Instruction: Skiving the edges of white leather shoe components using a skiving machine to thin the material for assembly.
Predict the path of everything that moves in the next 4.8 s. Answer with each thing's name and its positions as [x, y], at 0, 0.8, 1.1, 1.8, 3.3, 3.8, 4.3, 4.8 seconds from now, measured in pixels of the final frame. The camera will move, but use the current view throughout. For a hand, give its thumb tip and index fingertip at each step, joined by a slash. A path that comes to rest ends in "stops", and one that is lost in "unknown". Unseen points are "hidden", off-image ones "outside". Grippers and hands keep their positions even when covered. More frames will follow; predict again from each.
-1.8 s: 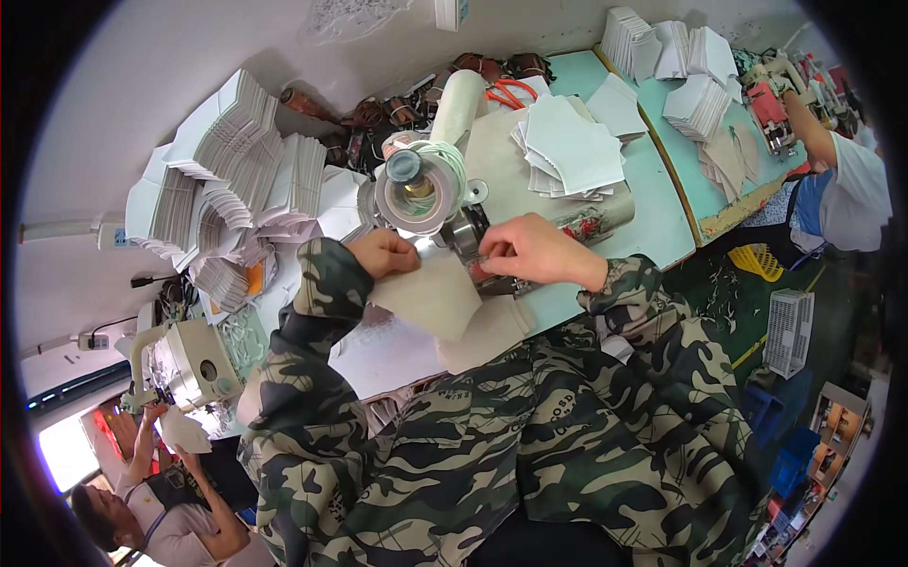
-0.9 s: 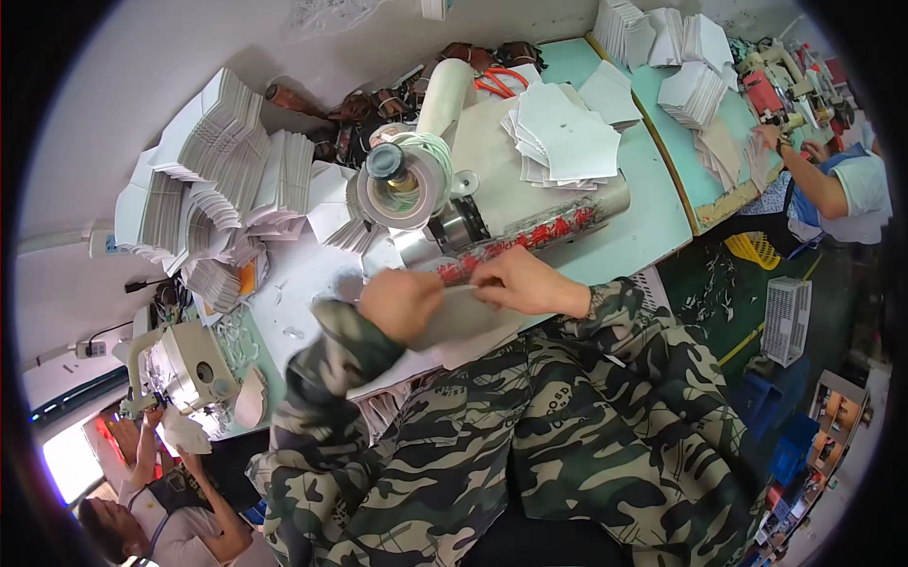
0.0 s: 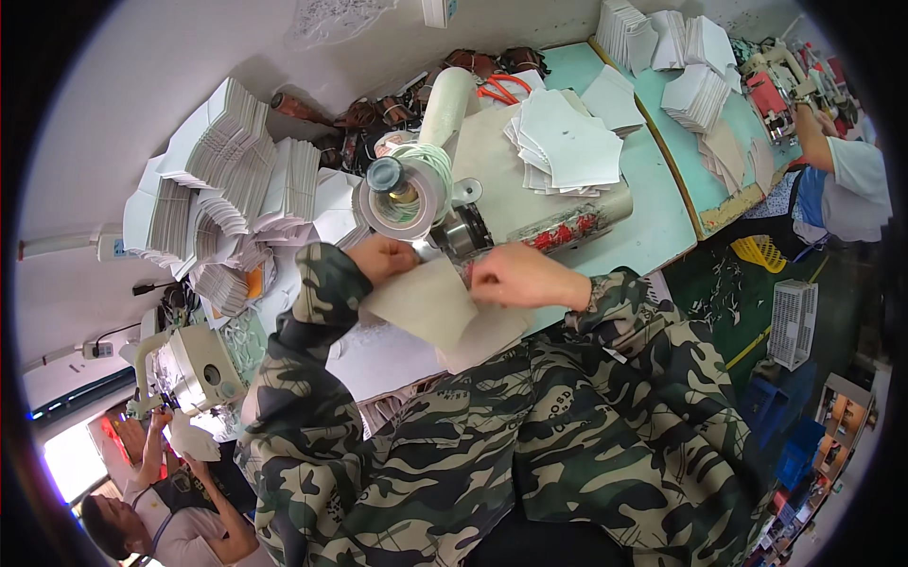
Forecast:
white leather piece: [426, 301] [573, 138] [573, 138] [573, 138] hidden hidden hidden hidden
white leather piece: [487, 336] [487, 336] [500, 328] [486, 287] [567, 139] [567, 139] [567, 139] hidden
white leather piece: hidden hidden hidden [480, 343] [492, 327] [469, 287] [423, 303] [549, 115]
left hand: [412, 263]/[413, 267] [483, 323]/[483, 309] [481, 325]/[485, 311] [437, 275]/[437, 268] [468, 320]/[468, 310] [441, 248]/[433, 261] [408, 272]/[409, 277] [473, 311]/[477, 299]
right hand: [483, 305]/[490, 305] [512, 294]/[511, 268] [505, 318]/[501, 303] [478, 264]/[480, 252] [511, 315]/[504, 297] [481, 246]/[477, 223] [478, 299]/[492, 300] [558, 175]/[551, 149]

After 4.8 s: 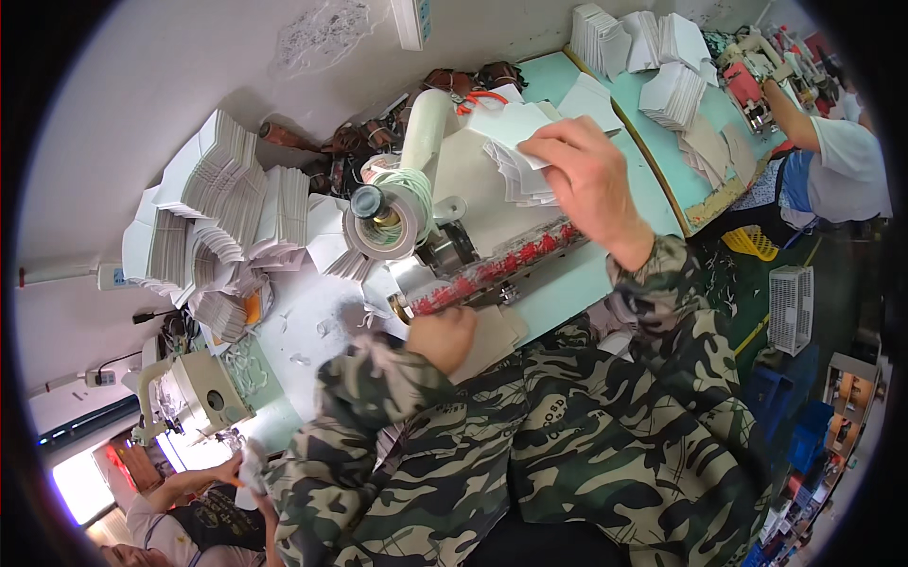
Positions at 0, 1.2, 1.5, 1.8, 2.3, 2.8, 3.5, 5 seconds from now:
white leather piece: [514, 130] [536, 148] [536, 148] [536, 148] hidden hidden hidden hidden
white leather piece: [491, 336] [463, 316] [400, 318] [484, 268] [539, 147] [539, 147] [539, 147] hidden
white leather piece: hidden hidden [471, 349] [471, 349] [471, 349] [405, 321] [414, 314] [540, 147]
left hand: [462, 326]/[465, 314] [430, 307]/[431, 319] [392, 286]/[396, 288] [425, 282]/[419, 280] [460, 339]/[463, 325] [386, 286]/[386, 287] [407, 285]/[403, 291] [437, 324]/[426, 325]
right hand: [529, 187]/[520, 163] [460, 279]/[462, 276] [459, 289]/[462, 279] [484, 240]/[469, 221] [497, 322]/[490, 300] [472, 269]/[469, 255] [467, 298]/[475, 292] [479, 320]/[474, 309]

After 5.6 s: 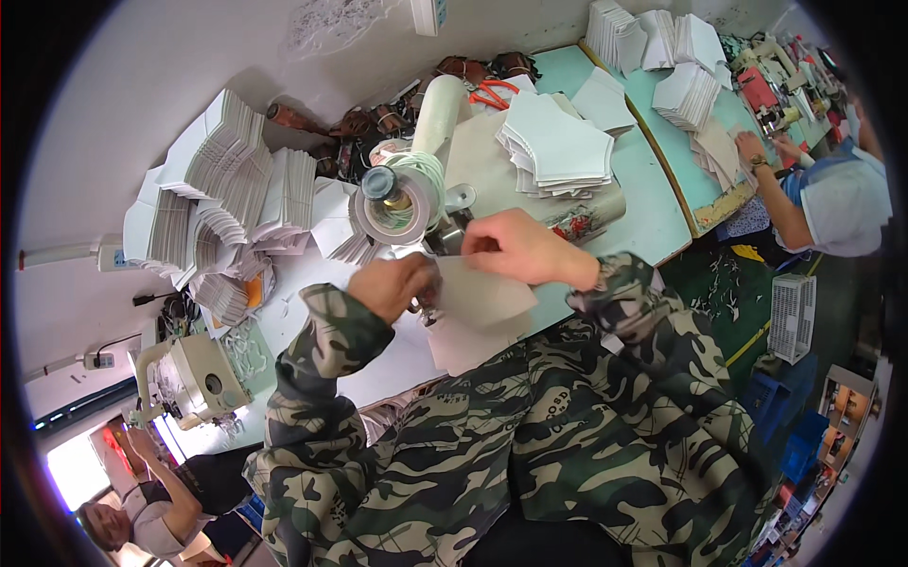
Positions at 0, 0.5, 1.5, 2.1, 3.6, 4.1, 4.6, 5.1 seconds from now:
white leather piece: [480, 291] [409, 302] [558, 140] [558, 140] hidden hidden hidden hidden
white leather piece: [475, 344] [475, 344] [475, 344] [452, 297] [560, 137] stops
white leather piece: hidden hidden hidden [489, 335] [489, 335] [418, 311] [460, 293] [492, 276]
left hand: [428, 268]/[423, 273] [403, 268]/[403, 271] [465, 325]/[467, 315] [431, 259]/[426, 263] [462, 325]/[464, 314] [410, 279]/[413, 286] [439, 257]/[434, 258] [427, 268]/[418, 267]
right hand: [477, 272]/[476, 255] [471, 281]/[472, 268] [506, 314]/[501, 293] [479, 258]/[474, 234] [505, 305]/[499, 282] [480, 273]/[479, 255] [486, 251]/[478, 222] [487, 259]/[483, 238]

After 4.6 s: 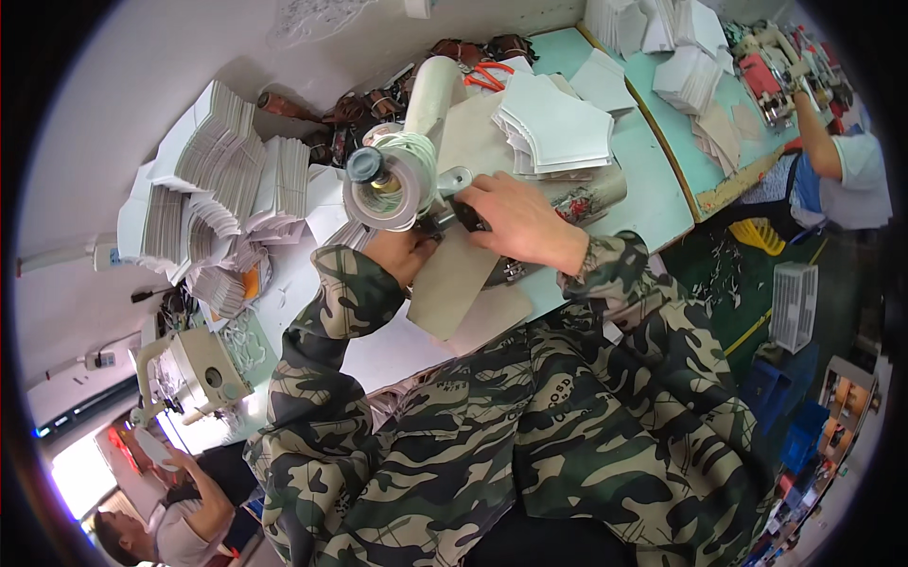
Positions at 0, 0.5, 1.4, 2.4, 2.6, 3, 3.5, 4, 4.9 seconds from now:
stack of white leather pieces: [553, 132] [553, 132] [553, 132] [553, 132] [553, 132] [553, 132] [553, 132] [553, 132] [507, 95]
white leather piece: [453, 281] [484, 263] [484, 194] [557, 114] [557, 114] [557, 114] [557, 114] [557, 114] hidden
white leather piece: [490, 316] [490, 316] [490, 316] [490, 316] [482, 313] [409, 299] [460, 282] [473, 267] [500, 256]
left hand: [430, 245]/[425, 246] [419, 257]/[410, 256] [426, 274]/[421, 268] [468, 310]/[466, 301] [459, 320]/[450, 318] [408, 261]/[408, 260] [424, 269]/[434, 286] [423, 246]/[418, 247] [490, 273]/[496, 259]
right hand: [477, 237]/[468, 208] [479, 246]/[474, 225] [507, 198]/[487, 177] [506, 314]/[504, 293] [497, 307]/[498, 292] [474, 249]/[475, 233] [472, 256]/[473, 247] [482, 234]/[467, 206] [542, 121]/[526, 85]

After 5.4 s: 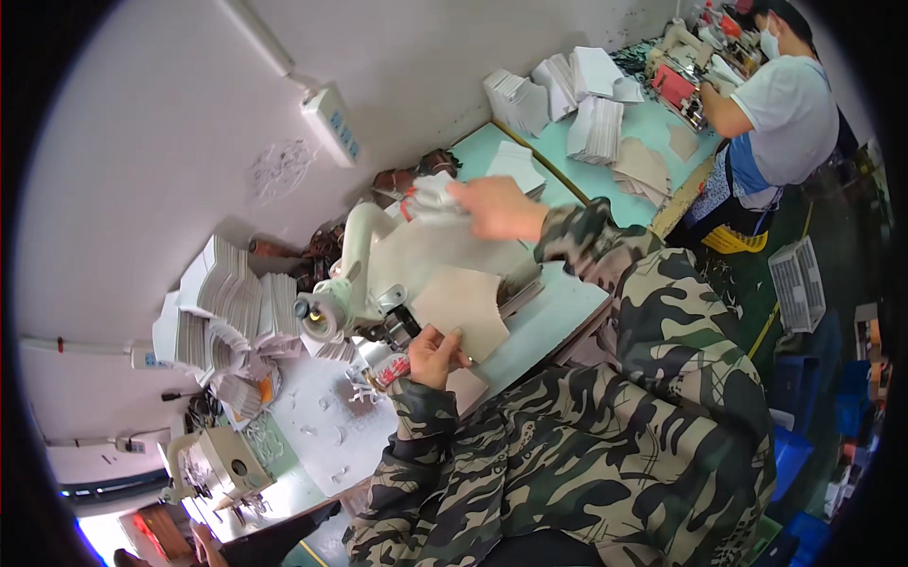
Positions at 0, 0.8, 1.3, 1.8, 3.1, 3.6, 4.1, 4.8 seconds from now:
stack of white leather pieces: [434, 200] [552, 247] [574, 252] stops
white leather piece: [461, 309] [424, 258] [423, 236] [460, 241] [460, 241] hidden hidden hidden
white leather piece: [467, 388] [467, 388] [467, 388] [403, 382] [390, 377] [444, 246] stops
white leather piece: hidden hidden hidden [440, 400] [440, 400] [440, 400] [386, 391] [411, 377]
left hand: [456, 330]/[458, 325] [451, 367]/[436, 350] [454, 398]/[449, 380] [391, 358]/[390, 359] [381, 354]/[378, 360] [450, 395]/[446, 386] [391, 369]/[390, 378] [388, 367]/[403, 379]
right hand: [476, 223]/[465, 199] [544, 255]/[548, 228] [448, 237]/[447, 217] [441, 326]/[435, 308] [426, 370]/[429, 367] [477, 278]/[470, 264] [428, 368]/[431, 353] [439, 356]/[440, 349]

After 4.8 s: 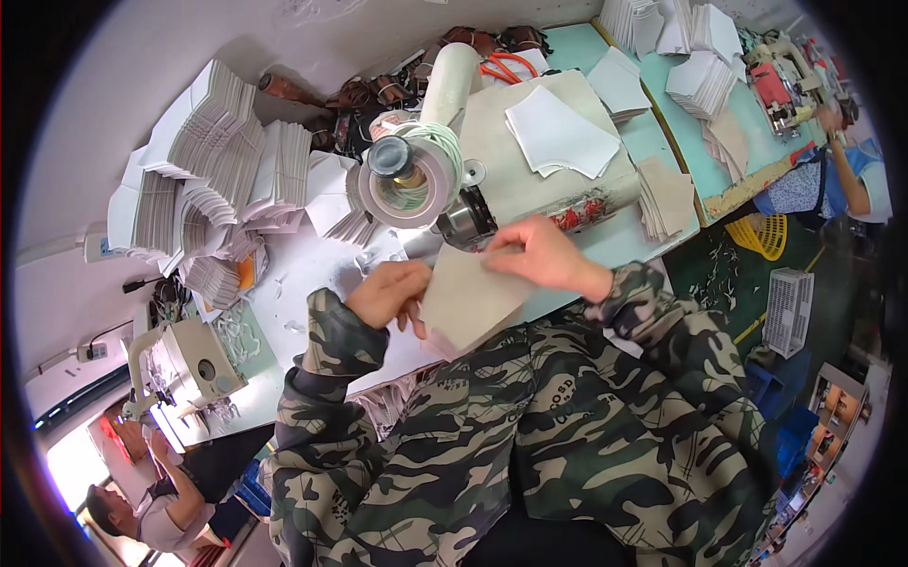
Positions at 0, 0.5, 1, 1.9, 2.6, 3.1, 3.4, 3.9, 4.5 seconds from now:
white leather piece: [471, 296] [484, 265] [564, 131] [564, 131] [564, 131] hidden hidden hidden hidden
white leather piece: [489, 329] [489, 329] [489, 329] [470, 294] [539, 147] [568, 129] stops
white leather piece: hidden hidden hidden hidden [491, 316] [474, 309] [413, 288] [475, 290] [555, 126]
left hand: [423, 270]/[436, 288] [440, 230]/[426, 234] [474, 315]/[474, 309] [430, 273]/[442, 287] [461, 301]/[459, 294] [457, 301]/[453, 294] [411, 245]/[406, 248] [429, 279]/[441, 297] [469, 313]/[471, 305]
right hand: [492, 268]/[491, 259] [519, 267]/[510, 261] [514, 307]/[503, 286] [487, 266]/[488, 255] [584, 172]/[582, 148] [494, 300]/[492, 283] [490, 236]/[488, 216] [497, 255]/[496, 250] [611, 153]/[603, 131]

